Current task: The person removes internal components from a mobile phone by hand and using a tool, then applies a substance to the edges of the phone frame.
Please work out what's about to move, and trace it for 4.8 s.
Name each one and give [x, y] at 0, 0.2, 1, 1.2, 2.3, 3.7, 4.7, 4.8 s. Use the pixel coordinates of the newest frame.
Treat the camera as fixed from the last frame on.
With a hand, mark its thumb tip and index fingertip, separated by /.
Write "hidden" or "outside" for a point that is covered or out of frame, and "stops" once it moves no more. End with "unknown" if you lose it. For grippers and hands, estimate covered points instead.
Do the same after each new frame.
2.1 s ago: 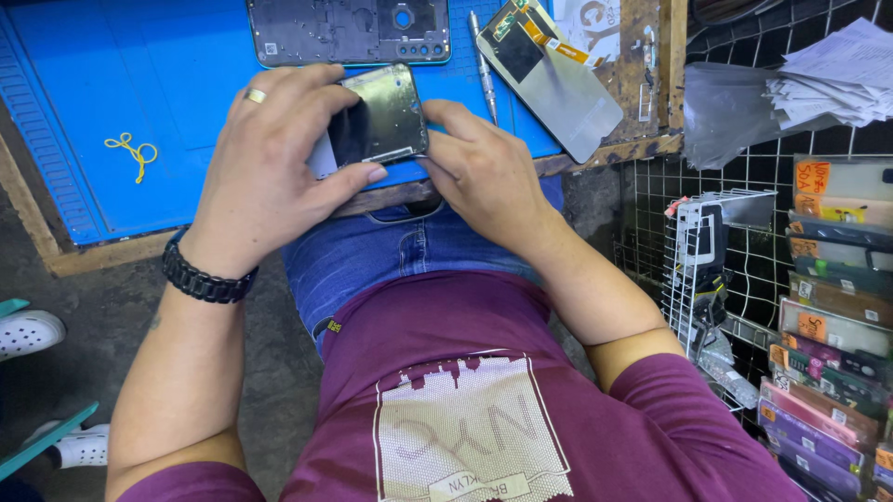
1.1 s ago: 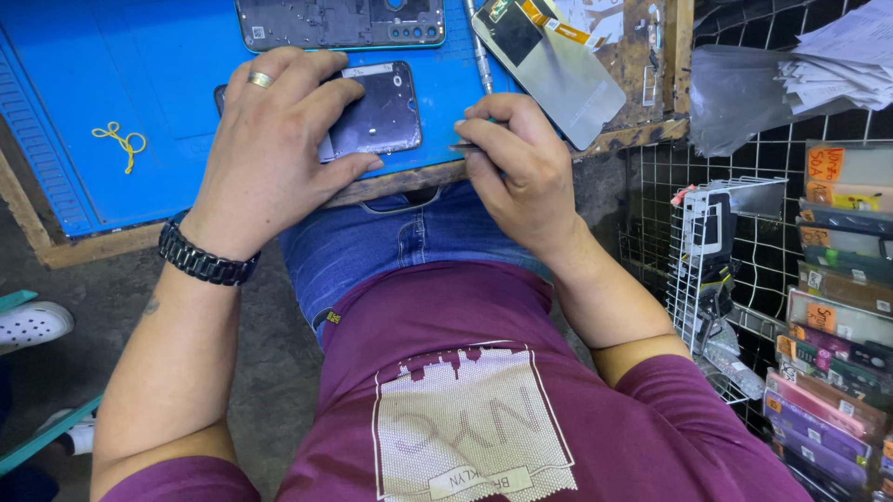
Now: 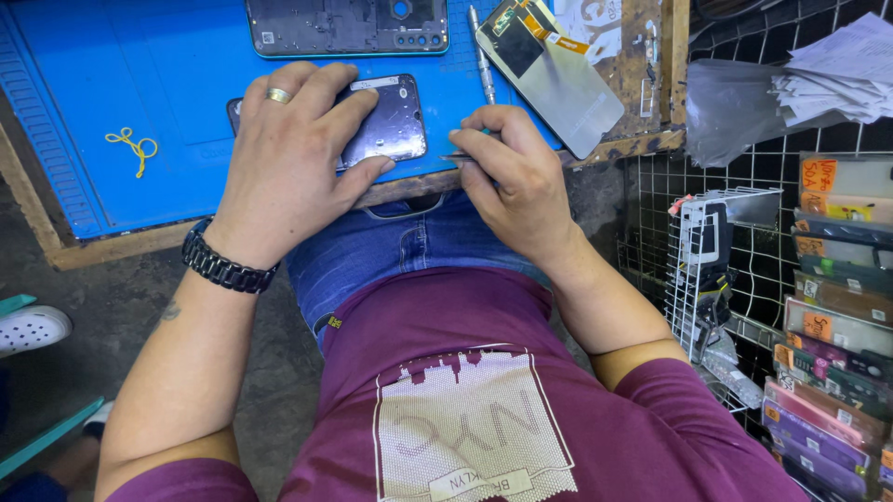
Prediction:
black tweezers: [472, 158] [480, 161] [505, 135] [503, 135] [477, 123] [486, 97] [488, 112] [490, 116]
left hand: [384, 166]/[372, 97] [382, 165]/[369, 93] [390, 165]/[372, 100] [390, 161]/[367, 103] [391, 162]/[370, 90] [399, 167]/[375, 84] stops
right hand: [464, 159]/[456, 133] [464, 155]/[462, 133] [489, 137]/[490, 115] [486, 137]/[486, 117] [461, 130]/[462, 106] [476, 98]/[453, 56] [470, 112]/[458, 56] [470, 113]/[462, 58]

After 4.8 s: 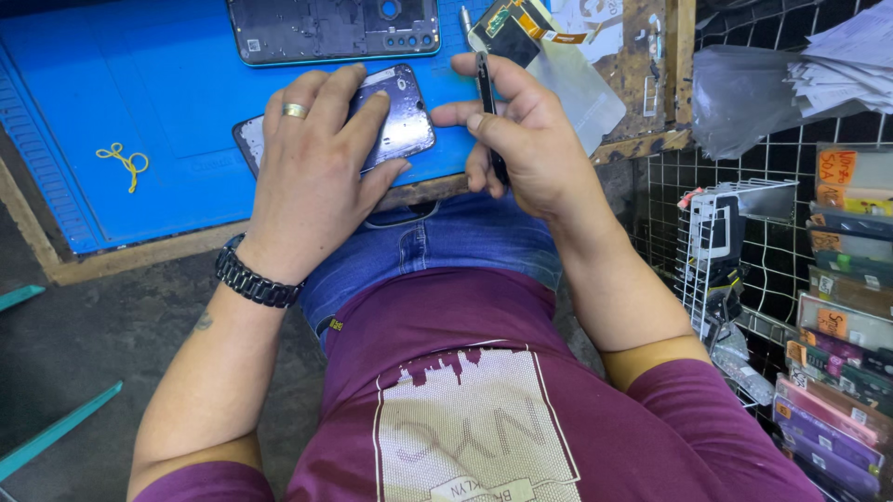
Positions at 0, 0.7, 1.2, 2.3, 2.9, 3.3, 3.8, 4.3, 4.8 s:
phone frame with exposed circuitry: [335, 127] [335, 121] [340, 87] [392, 148] [401, 157] [405, 163] [410, 169] [416, 172] [414, 179]
black tweezers: [491, 119] [485, 136] [470, 140] hidden hidden hidden hidden [478, 123] [468, 108]
left hand: [398, 172]/[381, 100] [373, 149]/[371, 88] [349, 101]/[326, 44] [409, 150]/[380, 83] [408, 155]/[387, 88] [405, 148]/[398, 99] [405, 146]/[404, 108] [411, 142]/[411, 112] [409, 142]/[402, 112]
right hand: [470, 116]/[461, 58] [474, 132]/[449, 83] [423, 127]/[422, 83] [438, 143]/[436, 91] [439, 148]/[435, 96] [436, 155]/[427, 113] [441, 157]/[440, 124] [465, 136]/[470, 85] [445, 125]/[444, 100]

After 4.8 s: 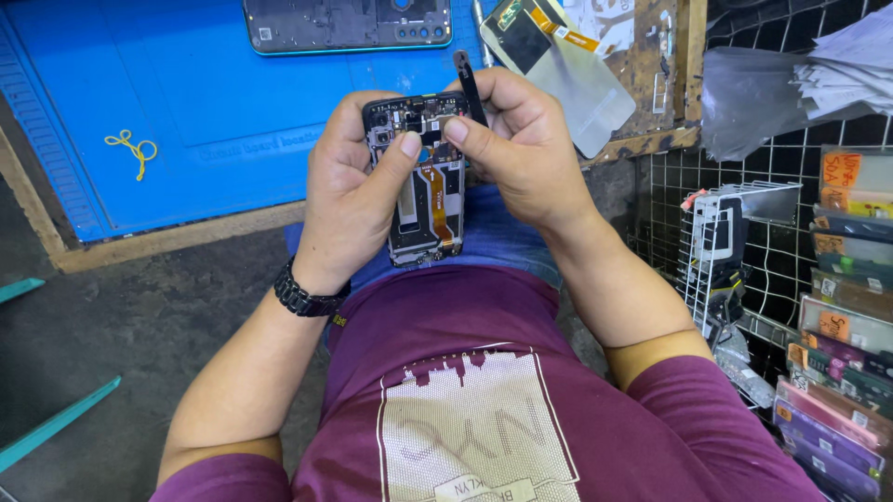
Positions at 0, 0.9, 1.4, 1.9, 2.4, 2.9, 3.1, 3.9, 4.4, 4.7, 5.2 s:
phone frame with exposed circuitry: [419, 177] [421, 173] [417, 159] [334, 115] [339, 119] [354, 123] [357, 130] stops
black tweezers: [474, 106] [485, 111] [493, 97] [550, 73] [550, 82] [541, 121] [519, 133] [490, 157] [487, 160] [487, 159] [485, 125]
left hand: [415, 139]/[408, 109] [426, 149]/[413, 136] [426, 145]/[407, 129] [414, 126]/[413, 98] [419, 152]/[424, 106] [424, 191]/[407, 118] [430, 209]/[404, 125] [448, 215]/[431, 127] stops
right hand: [451, 123]/[449, 97] [444, 122]/[453, 110] [473, 114]/[468, 94] [521, 87]/[519, 71] [520, 87]/[508, 77] [517, 118]/[536, 99] [505, 133]/[514, 121] [474, 144]/[486, 138] [465, 147]/[484, 140] [465, 148]/[483, 139] [462, 115]/[477, 104]

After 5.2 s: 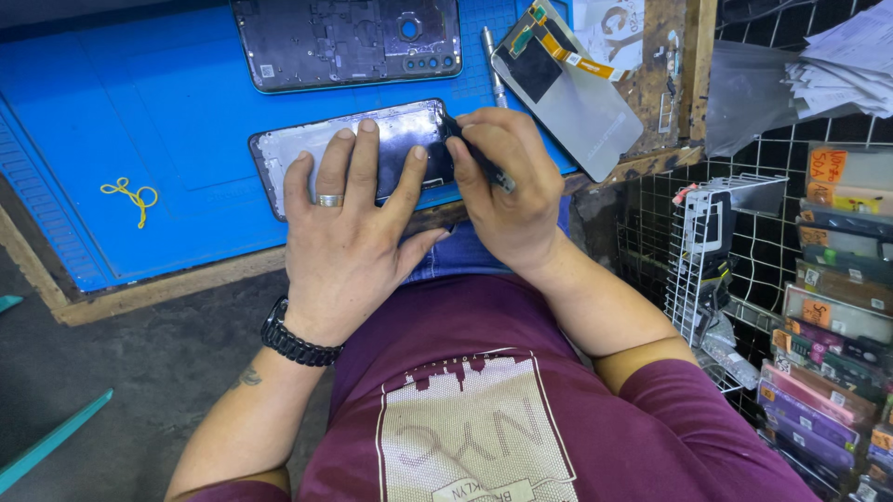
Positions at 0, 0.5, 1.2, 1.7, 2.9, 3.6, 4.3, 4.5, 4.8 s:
black tweezers: [476, 152] [487, 141] [489, 153] [492, 143] stops
right hand: [453, 141]/[468, 132] [462, 136]/[474, 121] [469, 145]/[480, 135] [471, 138]/[482, 127] stops

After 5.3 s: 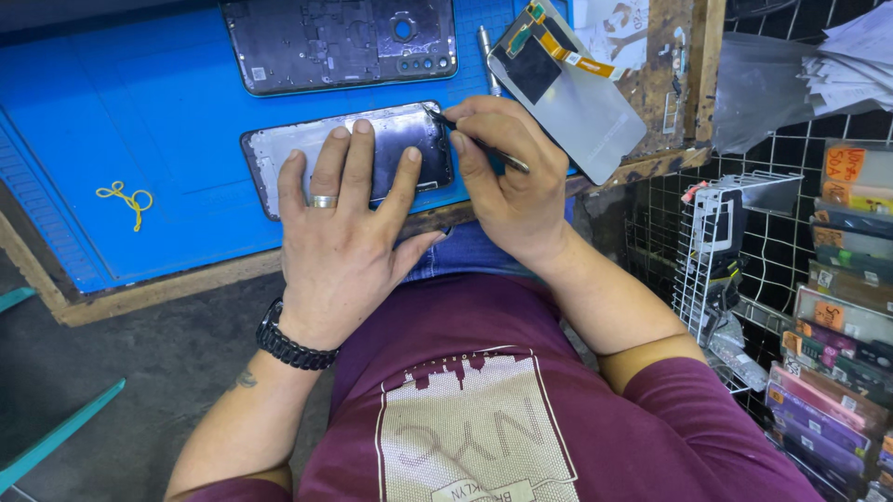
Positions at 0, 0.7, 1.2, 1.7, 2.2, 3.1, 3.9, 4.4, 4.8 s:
black tweezers: [477, 139] [487, 132] [478, 137] [485, 139] [482, 139] [454, 135] [477, 134] stops
right hand: [456, 133]/[463, 124] [465, 132]/[470, 120] [456, 130]/[459, 119] [464, 135]/[470, 123] [461, 134]/[468, 125] [439, 135]/[439, 125] [455, 129]/[460, 121] stops

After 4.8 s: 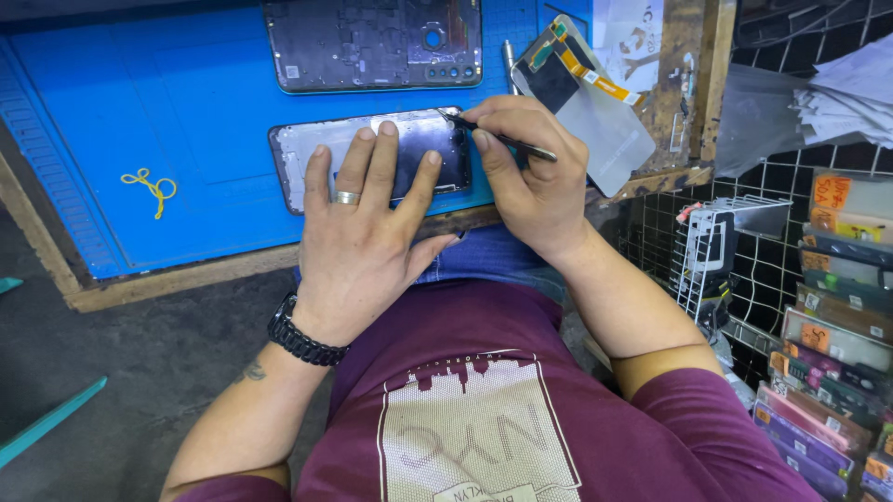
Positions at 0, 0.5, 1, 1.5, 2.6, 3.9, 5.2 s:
black tweezers: [500, 137] [512, 133] [513, 129] [493, 130] [453, 118] [417, 120] [397, 127]
left hand: [449, 241]/[432, 156] [449, 244]/[432, 159] [449, 242]/[432, 156] [448, 243]/[431, 157] [443, 243]/[425, 155] [440, 239]/[413, 158] [438, 246]/[414, 170]
right hand: [476, 131]/[481, 120] [487, 128]/[491, 117] [491, 125]/[496, 117] [473, 126]/[477, 115] [436, 120]/[433, 109] [400, 124]/[397, 115] [378, 128]/[371, 121]

